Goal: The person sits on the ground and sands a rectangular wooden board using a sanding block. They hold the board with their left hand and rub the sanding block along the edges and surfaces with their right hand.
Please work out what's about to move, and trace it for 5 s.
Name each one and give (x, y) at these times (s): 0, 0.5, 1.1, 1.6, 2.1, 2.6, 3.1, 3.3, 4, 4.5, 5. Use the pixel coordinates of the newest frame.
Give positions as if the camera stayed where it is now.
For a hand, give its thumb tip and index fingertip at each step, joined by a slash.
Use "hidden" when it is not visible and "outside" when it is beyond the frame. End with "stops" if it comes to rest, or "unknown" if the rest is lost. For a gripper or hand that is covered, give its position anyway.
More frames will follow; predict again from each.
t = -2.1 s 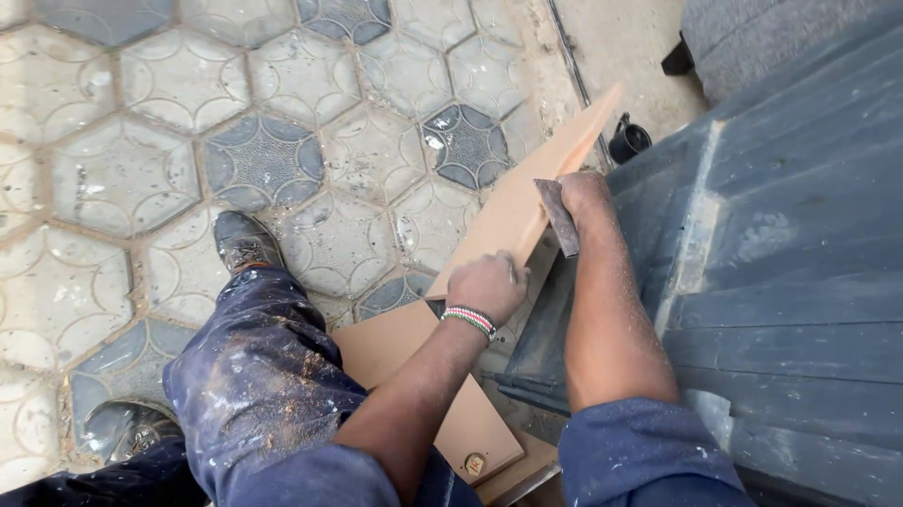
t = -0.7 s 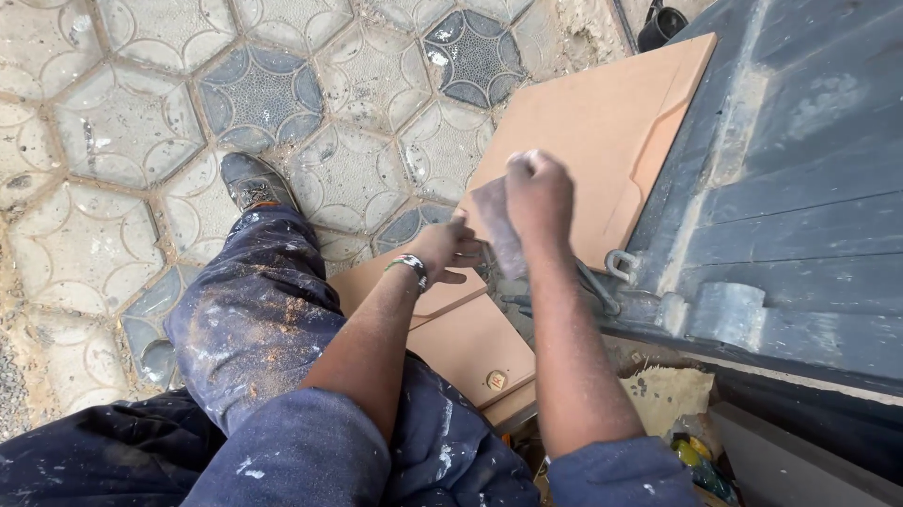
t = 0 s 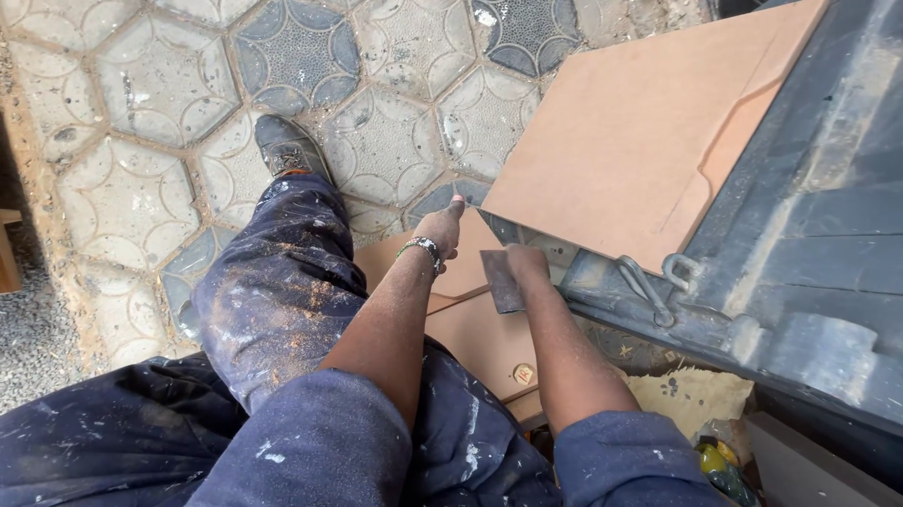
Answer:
narrow wooden board with recessed handle: (444, 268) (431, 264) hidden hidden hidden hidden hidden hidden hidden hidden outside
folded sandpaper: (501, 280) (466, 271) (388, 235) (117, 336) (32, 484) (104, 441) outside outside outside (94, 235) (153, 179)
left hand: (462, 193)/(454, 226) (440, 181)/(435, 208) (233, 189)/(59, 75) outside outside outside outside outside outside outside outside
right hand: (514, 251)/(517, 254) (463, 234)/(469, 242) (312, 175)/(303, 147) outside outside outside outside outside outside outside outside

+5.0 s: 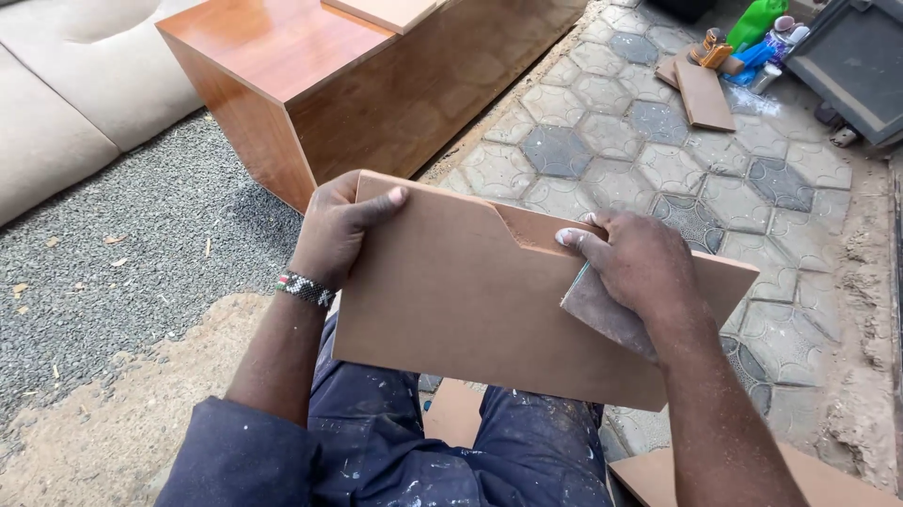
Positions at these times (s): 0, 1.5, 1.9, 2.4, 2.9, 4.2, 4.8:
narrow wooden board with recessed handle: (525, 293) (573, 361) (548, 356) (546, 356) (540, 354) (512, 358) (561, 329)
folded sandpaper: (604, 310) (604, 443) (610, 389) (530, 431) (621, 357) (575, 459) (616, 452)
left hand: (403, 203)/(394, 199) (539, 436)/(560, 408) (514, 419)/(519, 347) (517, 420)/(501, 336) (517, 413)/(530, 370) (550, 462)/(574, 431) (540, 385)/(545, 370)
right hand: (573, 240)/(587, 233) (601, 435)/(631, 402) (616, 409)/(609, 371) (553, 425)/(513, 413) (645, 375)/(624, 345) (563, 406)/(549, 408) (578, 470)/(579, 450)

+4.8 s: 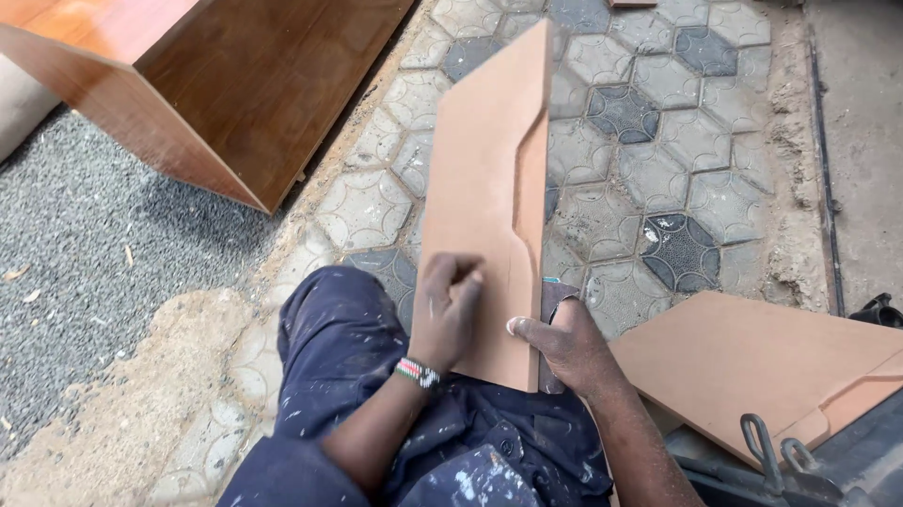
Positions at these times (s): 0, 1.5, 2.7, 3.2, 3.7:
narrow wooden board with recessed handle: (487, 218) (460, 254) stops
folded sandpaper: (556, 317) (584, 328) (551, 327) (558, 333) (580, 318)
left hand: (475, 275)/(479, 262) (515, 301)/(506, 257) (513, 298)/(482, 262) (512, 310)/(484, 261) (508, 307)/(478, 260)
right hand: (525, 342)/(524, 325) (576, 329)/(566, 316) (534, 331)/(531, 294) (539, 349)/(540, 301) (581, 325)/(572, 333)

